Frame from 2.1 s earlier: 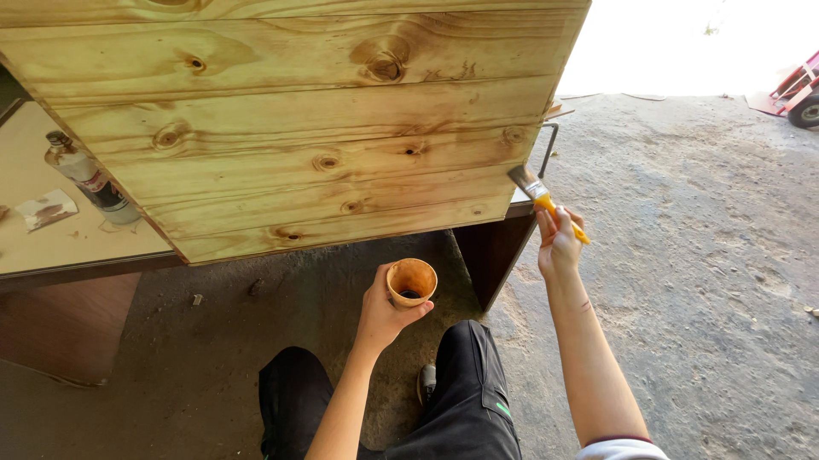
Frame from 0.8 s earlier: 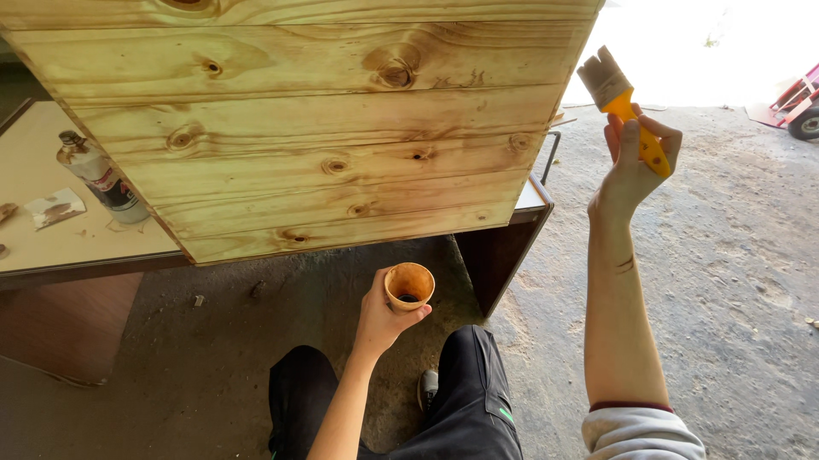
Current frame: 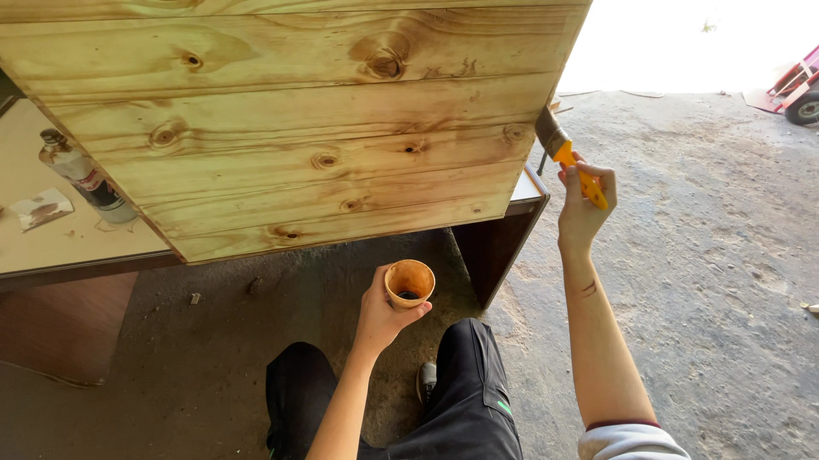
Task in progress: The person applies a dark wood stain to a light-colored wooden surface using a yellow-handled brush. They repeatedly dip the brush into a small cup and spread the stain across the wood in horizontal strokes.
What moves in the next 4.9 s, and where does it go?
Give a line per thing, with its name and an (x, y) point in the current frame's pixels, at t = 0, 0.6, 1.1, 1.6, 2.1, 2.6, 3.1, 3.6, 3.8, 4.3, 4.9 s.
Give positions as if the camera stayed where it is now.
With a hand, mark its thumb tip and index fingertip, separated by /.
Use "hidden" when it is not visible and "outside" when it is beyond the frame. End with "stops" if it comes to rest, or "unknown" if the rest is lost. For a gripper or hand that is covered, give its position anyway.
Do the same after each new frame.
yellow-handled paintbrush: (566, 155) (535, 216) (525, 232) (555, 182) (564, 147) (538, 195) (524, 236) (531, 213) (541, 192) (573, 152) (553, 174)
small paper cup of stain: (408, 284) (409, 285) (405, 285) (402, 284) (403, 285) (404, 288) (403, 287) (405, 286) (414, 280) (440, 269) (442, 275)
left hand: (431, 309)/(405, 269) (431, 310)/(404, 269) (427, 310)/(401, 269) (424, 310)/(397, 270) (425, 311)/(398, 270) (426, 313)/(400, 272) (425, 312)/(397, 271) (426, 311)/(399, 272) (434, 305)/(409, 266) (459, 294)/(435, 253) (464, 300)/(438, 259)
right hand: (572, 164)/(580, 164) (539, 220)/(544, 219) (527, 234)/(530, 232) (558, 186)/(565, 185) (568, 156)/(574, 156) (541, 203)/(547, 202) (525, 240)/(530, 238) (534, 217)/(537, 215) (544, 193)/(548, 192) (578, 158)/(583, 159) (557, 182)/(563, 181)

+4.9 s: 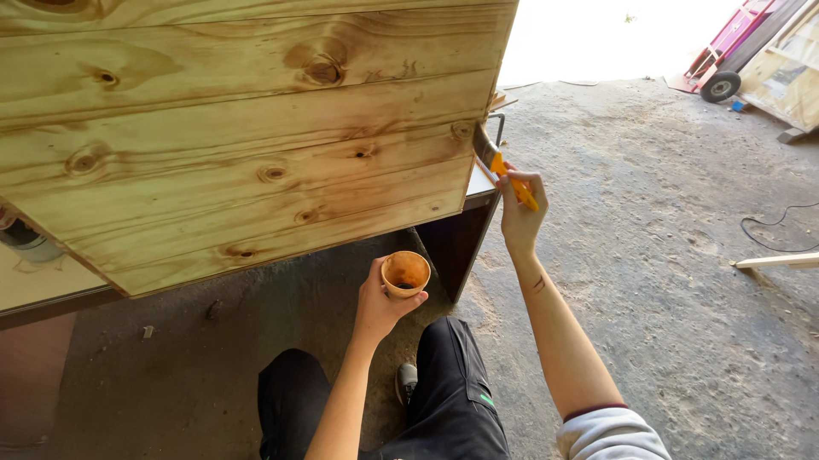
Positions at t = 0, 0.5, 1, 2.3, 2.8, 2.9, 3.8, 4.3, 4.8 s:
yellow-handled paintbrush: (499, 165) (479, 220) (397, 246) (267, 328) (263, 322) (261, 323) (319, 274) (406, 226) (405, 226)
small paper cup of stain: (404, 275) (386, 281) (338, 311) (274, 345) (270, 341) (268, 340) (292, 312) (328, 292) (350, 287)
left hand: (428, 298)/(399, 259) (408, 303)/(379, 265) (363, 330)/(329, 294) (303, 358)/(262, 327) (298, 354)/(256, 325) (296, 353)/(254, 324) (322, 325)/(280, 297) (355, 309)/(317, 277) (376, 305)/(341, 272)
right hand: (503, 172)/(510, 171) (480, 221)/(484, 217) (406, 233)/(412, 225) (264, 327)/(257, 320) (262, 320)/(254, 314) (259, 319)/(252, 311) (325, 269)/(324, 262) (423, 225)/(426, 221) (419, 227)/(416, 223)

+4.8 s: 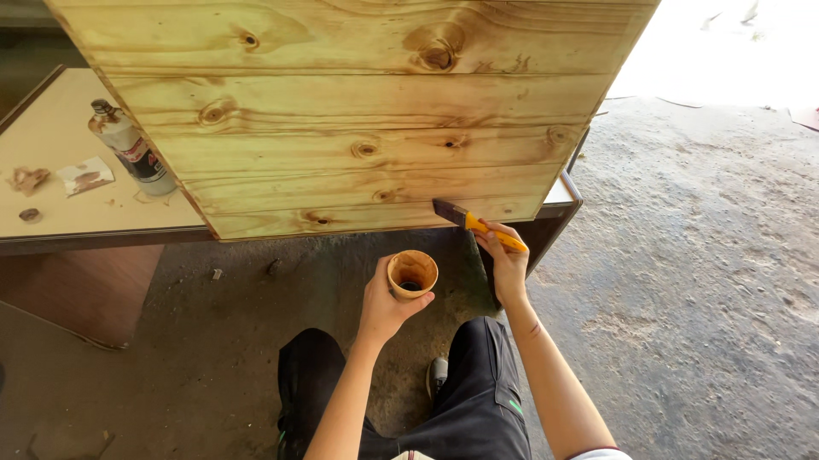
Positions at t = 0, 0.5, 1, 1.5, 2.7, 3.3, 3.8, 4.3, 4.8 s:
yellow-handled paintbrush: (475, 225) (537, 221) (551, 232) (456, 218) (489, 228) (498, 223) (565, 226) (459, 242) (479, 230)
small paper cup of stain: (412, 275) (407, 279) (405, 279) (404, 281) (404, 283) (398, 284) stops
left hand: (434, 298)/(406, 258) (431, 302)/(402, 261) (427, 302)/(399, 263) (428, 303)/(400, 264) (427, 306)/(400, 267) (423, 308)/(393, 269) stops
right hand: (489, 229)/(487, 224) (549, 229)/(552, 224) (565, 238)/(566, 234) (461, 221)/(469, 218) (500, 229)/(495, 223) (503, 227)/(502, 223) (575, 228)/(573, 225) (467, 247)/(463, 243) (487, 239)/(484, 236)

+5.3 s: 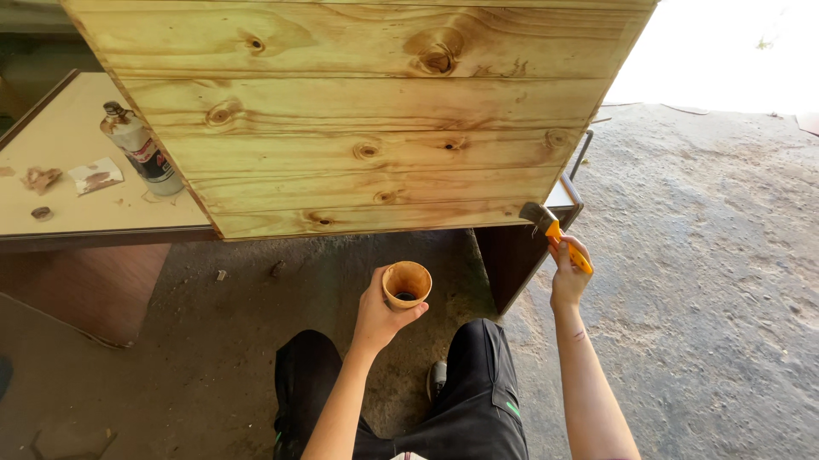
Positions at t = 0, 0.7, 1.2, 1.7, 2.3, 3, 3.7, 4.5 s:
yellow-handled paintbrush: (554, 233) (464, 240) (469, 235) (548, 233) (487, 231) (448, 233) (545, 231) (494, 239)
small paper cup of stain: (406, 285) (405, 284) (399, 286) (402, 287) (401, 287) (386, 287) (394, 283) (387, 283)
left hand: (427, 310)/(401, 270) (426, 308)/(400, 269) (423, 309)/(395, 271) (425, 310)/(398, 271) (425, 309)/(397, 270) (411, 308)/(381, 272) (418, 306)/(390, 268) (411, 304)/(382, 268)
right hand: (563, 240)/(562, 235) (472, 247)/(468, 242) (477, 245)/(472, 240) (556, 240)/(555, 235) (496, 240)/(494, 235) (456, 242)/(452, 238) (552, 239)/(551, 234) (491, 250)/(491, 244)

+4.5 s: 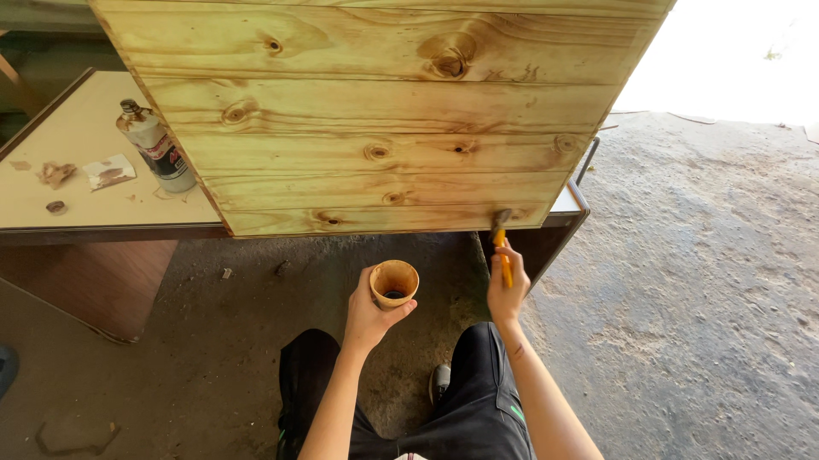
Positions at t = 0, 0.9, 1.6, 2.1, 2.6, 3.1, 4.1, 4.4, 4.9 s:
yellow-handled paintbrush: (500, 243) (483, 211) (400, 275) (410, 266) (429, 252) (485, 225) (488, 240) (531, 238) (545, 242)
small paper cup of stain: (393, 284) (395, 283) (393, 290) (403, 282) (416, 266) (415, 252) (409, 265) (402, 269) (410, 265)
left hand: (416, 306)/(388, 269) (415, 306)/(388, 268) (414, 313)/(389, 271) (425, 304)/(399, 263) (437, 288)/(409, 250) (434, 274)/(405, 235) (433, 289)/(403, 250) (426, 293)/(396, 254) (432, 289)/(405, 247)
right hand: (498, 254)/(497, 248) (505, 214)/(496, 208) (400, 272)/(398, 272) (419, 261)/(414, 261) (440, 250)/(431, 248) (499, 226)/(490, 220) (496, 252)/(491, 244) (539, 250)/(536, 242) (556, 251)/(551, 246)

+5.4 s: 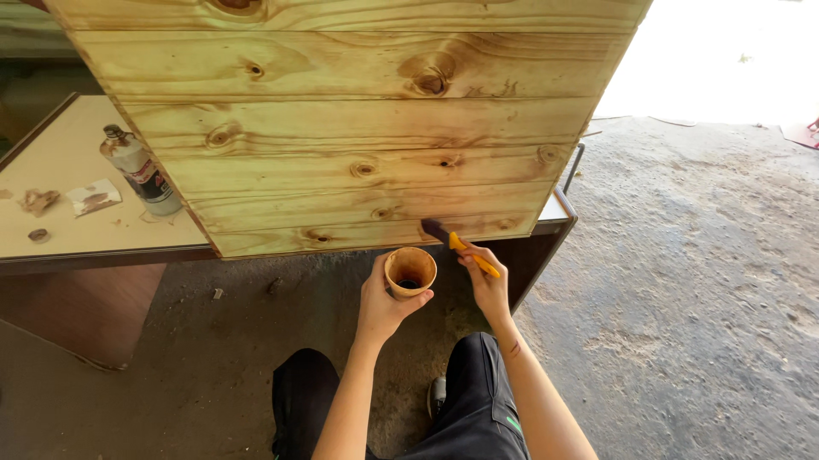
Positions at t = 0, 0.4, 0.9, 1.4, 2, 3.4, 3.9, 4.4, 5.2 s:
yellow-handled paintbrush: (458, 244) (519, 243) (516, 256) (440, 251) (529, 249) (402, 267) (393, 264) (477, 254) (540, 254)
small paper cup of stain: (409, 272) (404, 274) (399, 272) (393, 273) (390, 279) (364, 283) (353, 284) (359, 284) (385, 283)
left hand: (434, 297)/(404, 256) (428, 298)/(398, 258) (424, 295)/(393, 256) (420, 294)/(389, 257) (417, 299)/(385, 262) (393, 300)/(358, 267) (382, 299)/(347, 269) (387, 302)/(352, 270) (411, 301)/(379, 266)
right hand: (466, 253)/(461, 251) (526, 253)/(522, 248) (528, 265)/(522, 261) (448, 260)/(441, 257) (536, 259)/(534, 254) (404, 282)/(400, 280) (397, 277)/(393, 276) (477, 265)/(477, 262) (536, 266)/(536, 262)

